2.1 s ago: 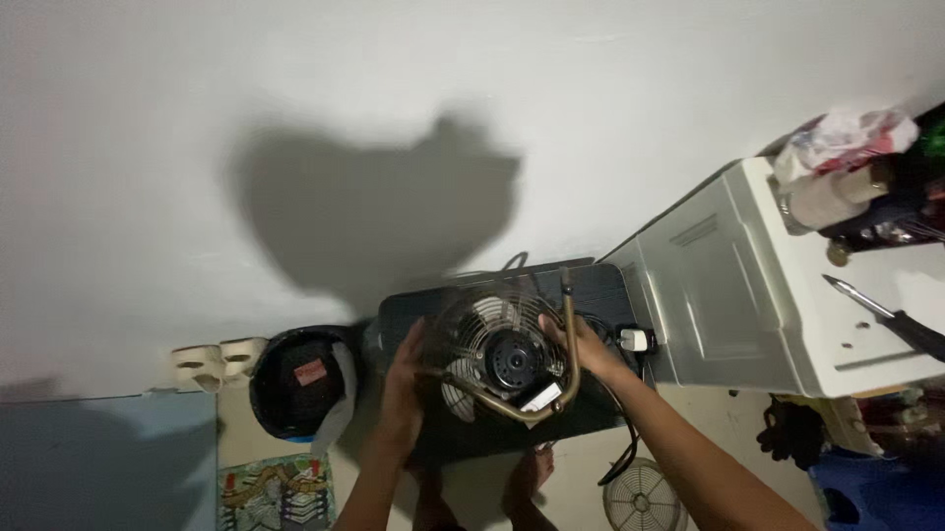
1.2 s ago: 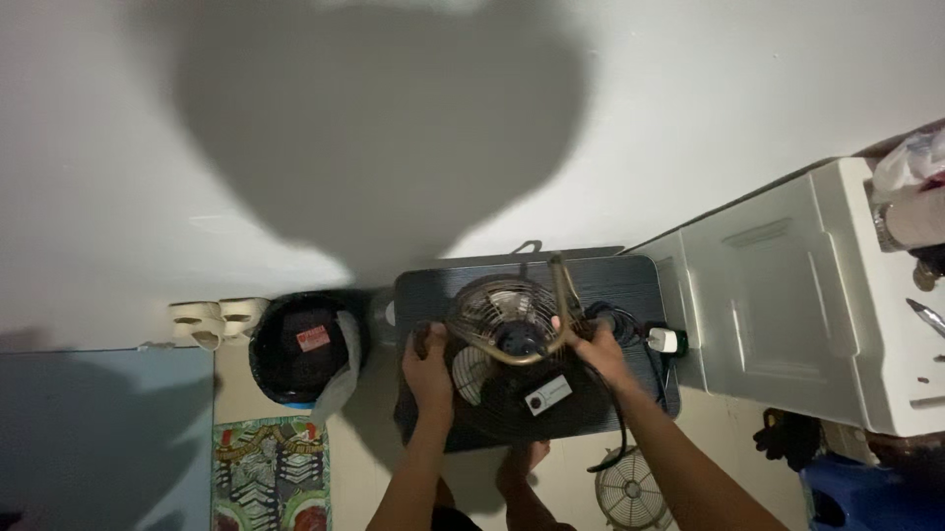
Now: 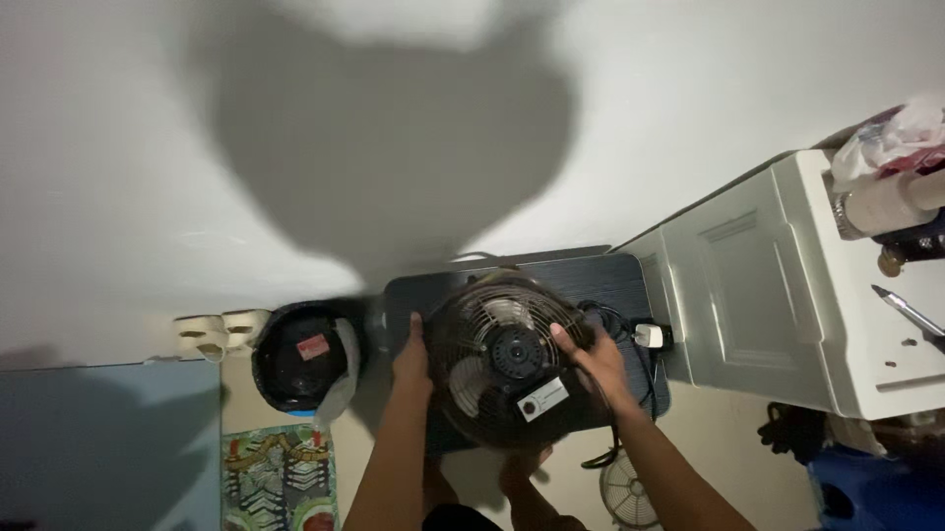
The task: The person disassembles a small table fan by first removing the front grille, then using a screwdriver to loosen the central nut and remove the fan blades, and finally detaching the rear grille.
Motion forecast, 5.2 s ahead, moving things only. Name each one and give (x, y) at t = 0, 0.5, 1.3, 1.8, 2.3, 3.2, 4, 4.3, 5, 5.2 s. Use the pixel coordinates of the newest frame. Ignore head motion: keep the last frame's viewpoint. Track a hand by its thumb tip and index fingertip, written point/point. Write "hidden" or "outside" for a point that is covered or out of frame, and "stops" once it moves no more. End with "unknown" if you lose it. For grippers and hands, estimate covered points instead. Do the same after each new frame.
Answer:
left hand: (415, 314)/(414, 346) (417, 343)/(460, 356) (444, 373)/(433, 377) (437, 381)/(449, 383) (442, 374)/(438, 351) (442, 381)/(444, 365) (428, 332)/(424, 341) (442, 360)/(444, 365) (426, 369)/(387, 361) (420, 369)/(393, 362)
right hand: (553, 330)/(572, 328) (560, 331)/(582, 322) (570, 331)/(597, 323) (569, 331)/(602, 334) (577, 320)/(605, 322) (570, 321)/(588, 352) (582, 328)/(591, 315) (580, 339)/(579, 312) (561, 329)/(559, 327) (554, 336)/(562, 328)

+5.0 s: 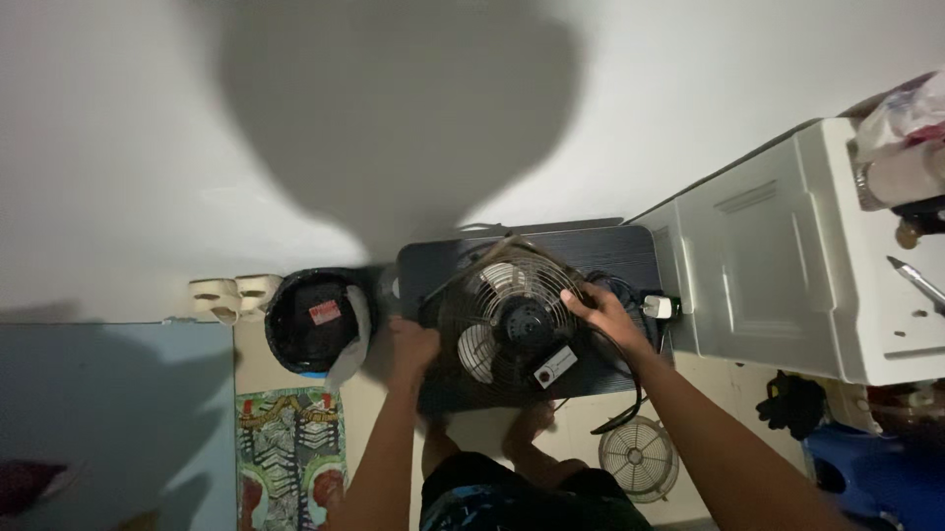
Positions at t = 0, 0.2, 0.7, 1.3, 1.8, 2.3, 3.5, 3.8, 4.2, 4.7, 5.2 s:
small metal table fan: (517, 323) (512, 327) (502, 314) (537, 318) (535, 313) (535, 313) (535, 313) (535, 313) (523, 326) (523, 320) (516, 321)
black-handled screwdriver: (929, 288) (929, 288) (929, 288) (929, 288) (929, 288) (938, 322) (686, 404) (626, 433) (606, 431) (593, 456) (595, 436)
left hand: (432, 334)/(395, 326) (426, 334)/(400, 328) (420, 323)/(403, 311) (723, 304)/(691, 267) (834, 408)/(834, 392) (690, 367)/(686, 353) (479, 408)/(483, 402) (495, 405)/(500, 400) (528, 387)/(538, 374) (537, 377)/(542, 366) (536, 378)/(541, 371)
right hand: (565, 297)/(564, 296) (558, 303)/(566, 298) (556, 297)/(567, 283) (747, 308)/(702, 288) outside outside (692, 417)/(678, 418) (627, 439)/(617, 447) (603, 441)/(594, 449) (595, 465)/(585, 466) (596, 444)/(583, 450)

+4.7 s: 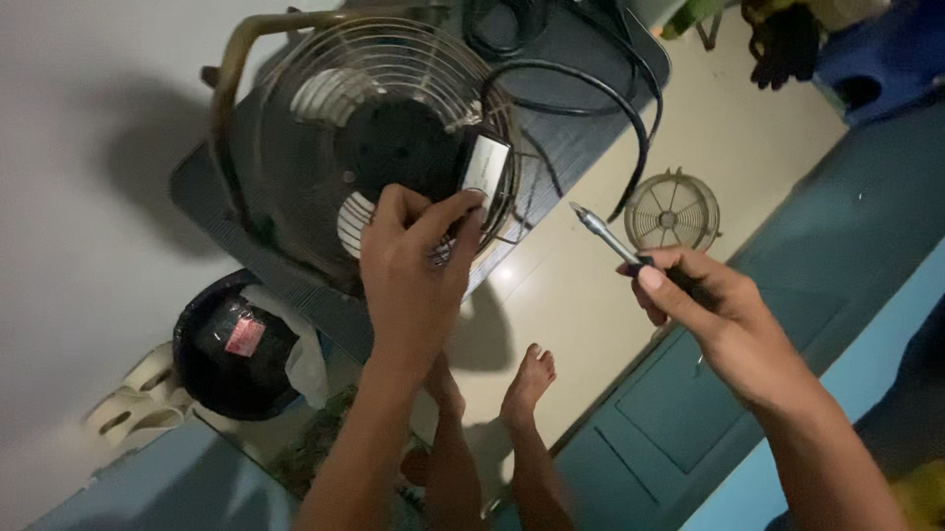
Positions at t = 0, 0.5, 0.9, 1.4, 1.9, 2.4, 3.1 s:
small metal table fan: (387, 145) (378, 156) (382, 162) (370, 147) (367, 155) (381, 164) (384, 175)
black-handled screwdriver: (636, 263) (619, 236) (634, 235) (620, 228) (584, 232) (588, 224) (530, 251)
left hand: (478, 218)/(472, 195) (476, 219)/(476, 204) (473, 231)/(470, 212) (458, 241)/(432, 214) (456, 245)/(426, 219) (463, 250)/(432, 226) (269, 244)/(248, 231)
right hand: (648, 274)/(634, 285) (630, 245)/(617, 266) (645, 240)/(634, 267) (629, 233)/(616, 258) (593, 237)/(579, 258) (594, 228)/(582, 248) (517, 261)/(512, 224)

